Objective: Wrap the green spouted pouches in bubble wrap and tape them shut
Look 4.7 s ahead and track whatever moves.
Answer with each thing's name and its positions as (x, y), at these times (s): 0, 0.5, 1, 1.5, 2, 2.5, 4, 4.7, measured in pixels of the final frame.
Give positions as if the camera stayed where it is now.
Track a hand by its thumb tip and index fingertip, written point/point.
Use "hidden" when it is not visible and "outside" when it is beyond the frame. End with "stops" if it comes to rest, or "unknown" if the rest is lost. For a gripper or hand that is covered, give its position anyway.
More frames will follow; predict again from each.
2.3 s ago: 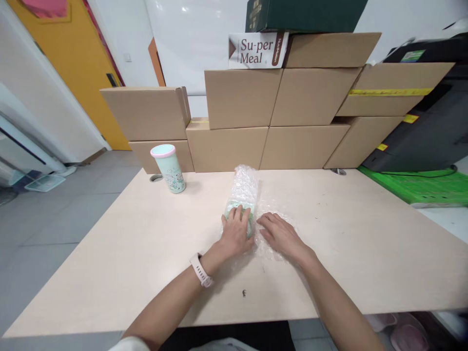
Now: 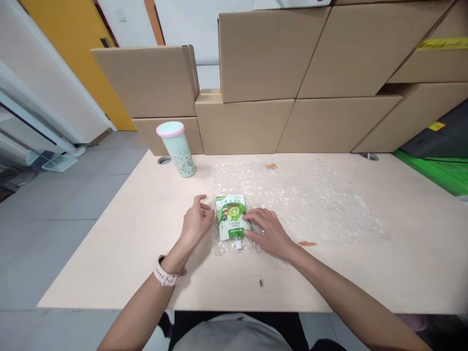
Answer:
green and white spouted pouch: (233, 216) (232, 218) (232, 222) (232, 220) (259, 219) (261, 219) (264, 221) (266, 217)
clear bubble wrap sheet: (292, 205) (294, 207) (292, 209) (286, 208) (300, 206) (300, 206) (277, 208) (265, 207)
left hand: (214, 214)/(209, 199) (219, 217)/(211, 203) (222, 214)/(215, 216) (223, 215)/(217, 218) (269, 248)/(279, 232) (276, 244)/(284, 234) (279, 258)/(287, 238) (280, 259)/(275, 225)
right hand: (246, 230)/(244, 222) (244, 232)/(247, 231) (243, 237)/(236, 220) (243, 242)/(238, 224) (266, 234)/(271, 237) (282, 211)/(273, 209) (280, 210)/(276, 205) (267, 226)/(267, 226)

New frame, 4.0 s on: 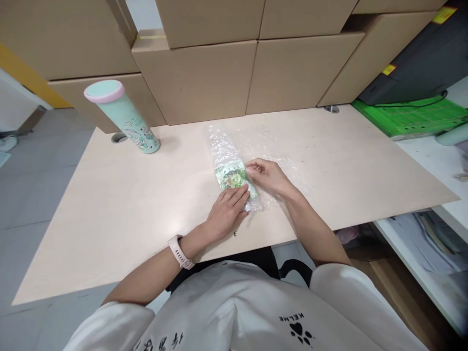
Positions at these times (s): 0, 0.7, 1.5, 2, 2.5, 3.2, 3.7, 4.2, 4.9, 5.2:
green and white spouted pouch: (234, 184) (232, 179) (228, 185) (225, 185) (225, 187) (222, 212) (229, 200) (218, 189) stops
clear bubble wrap sheet: (245, 171) (231, 171) (229, 174) (228, 174) (225, 174) (219, 195) (235, 206) (220, 194) stops
left hand: (248, 212)/(254, 195) (244, 212)/(238, 185) (226, 216)/(245, 200) (241, 226)/(243, 205) (238, 210)/(241, 209) (204, 191)/(217, 171) (205, 191)/(226, 171) (209, 179)/(204, 167) (226, 194)/(214, 168) (211, 188)/(200, 171)
right hand: (247, 171)/(245, 167) (235, 188)/(236, 188) (257, 170)/(254, 174) (248, 172)/(246, 164) (234, 180)/(240, 166) (229, 206)/(221, 190) (236, 191)/(235, 177) (234, 180)/(235, 169) (223, 202)/(214, 177) (231, 182)/(240, 187)

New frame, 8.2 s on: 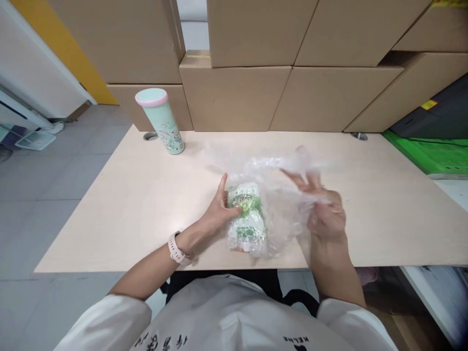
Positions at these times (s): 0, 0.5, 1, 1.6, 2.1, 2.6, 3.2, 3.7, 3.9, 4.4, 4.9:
green and white spouted pouch: (242, 205) (235, 205) (246, 205) (215, 210) (216, 210) (244, 204) (255, 203) (254, 203) (245, 204) (237, 200) (252, 196)
clear bubble wrap sheet: (269, 198) (311, 174) (287, 190) (281, 193) (280, 194) (291, 194) (291, 194) (293, 195) (285, 198) (273, 195) (270, 191)
right hand: (313, 202)/(287, 198) (418, 182)/(387, 171) (272, 191)/(272, 200) (228, 233)/(218, 202) (227, 235)/(217, 206) (246, 197)/(237, 196) (259, 192)/(266, 195) (262, 196)/(269, 198) (254, 197)/(261, 199) (245, 207)/(236, 206) (262, 204)/(259, 208)

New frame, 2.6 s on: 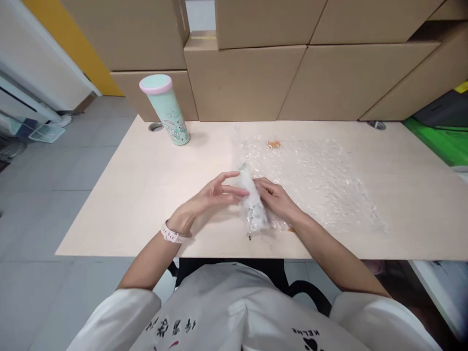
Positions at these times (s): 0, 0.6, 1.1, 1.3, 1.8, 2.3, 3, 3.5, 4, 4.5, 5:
green and white spouted pouch: (251, 195) (262, 194) (261, 195) (252, 196) (244, 191) (259, 188) (259, 191) (254, 190) (269, 193) (271, 198) (266, 196)
clear bubble wrap sheet: (301, 185) (300, 186) (302, 186) (293, 190) (281, 186) (278, 182) (280, 186) (276, 190) (273, 185) (278, 190) (270, 187)
left hand: (237, 200)/(242, 175) (255, 225)/(266, 216) (240, 195)/(237, 183) (245, 198)/(238, 180) (240, 192)/(239, 175) (260, 225)/(268, 210) (244, 197)/(243, 185) (250, 200)/(241, 175) (262, 234)/(277, 199) (265, 235)/(283, 210) (266, 237)/(280, 208)
right hand: (253, 188)/(243, 187) (266, 183)/(273, 187) (270, 187)/(276, 189) (261, 189)/(268, 191) (252, 199)/(243, 198) (269, 196)/(266, 199) (279, 190)/(273, 192) (267, 200)/(264, 199) (263, 206)/(259, 203) (301, 175)/(307, 185) (285, 181)/(283, 183)

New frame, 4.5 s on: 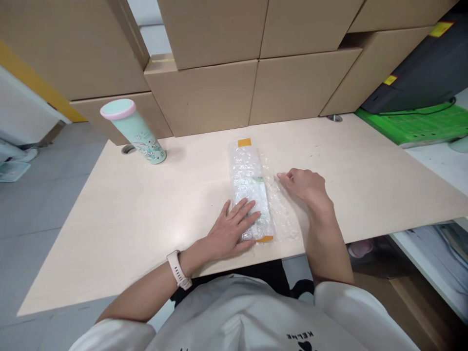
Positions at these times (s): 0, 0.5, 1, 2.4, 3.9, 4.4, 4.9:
green and white spouted pouch: (252, 203) (247, 201) (246, 199) (227, 200) (234, 196) (224, 197) (213, 199)
clear bubble wrap sheet: (257, 193) (249, 192) (245, 188) (230, 206) (238, 202) (251, 176) (258, 163)
left hand: (252, 240)/(263, 213) (254, 243)/(261, 211) (248, 235)/(256, 209) (222, 194)/(217, 179) (223, 202)/(219, 185) (208, 190)/(206, 179) (211, 198)/(211, 198)
right hand: (277, 175)/(284, 184) (261, 184)/(261, 186) (248, 190)/(252, 184) (239, 189)/(241, 175) (247, 180)/(249, 185) (283, 160)/(271, 155) (306, 156)/(291, 156)

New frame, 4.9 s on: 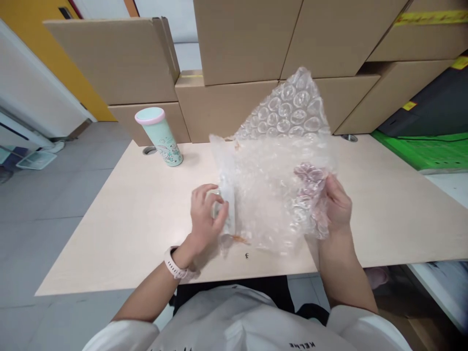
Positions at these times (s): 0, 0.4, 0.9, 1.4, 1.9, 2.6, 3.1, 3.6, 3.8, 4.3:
green and white spouted pouch: (227, 205) (227, 202) (238, 203) (255, 201) (236, 204) (237, 209) (240, 211) (249, 205) (250, 204) (244, 205)
clear bubble wrap sheet: (274, 175) (269, 195) (282, 199) (293, 192) (292, 194) (292, 194) (289, 189) (282, 188) (283, 188) (278, 188)
left hand: (225, 204)/(225, 204) (237, 216)/(233, 199) (222, 209)/(218, 185) (230, 217)/(237, 208) (217, 200)/(220, 190) (222, 205)/(219, 199) (240, 221)/(237, 195) (258, 237)/(261, 214) (254, 232)/(260, 214) (253, 229)/(257, 230)
right hand: (323, 174)/(308, 171) (320, 176)/(320, 168) (265, 207)/(273, 218) (261, 198)/(268, 197) (245, 206)/(254, 203) (247, 212)/(242, 203) (245, 211)/(235, 201) (257, 216)/(259, 219) (260, 204)/(260, 209) (256, 202)/(257, 207)

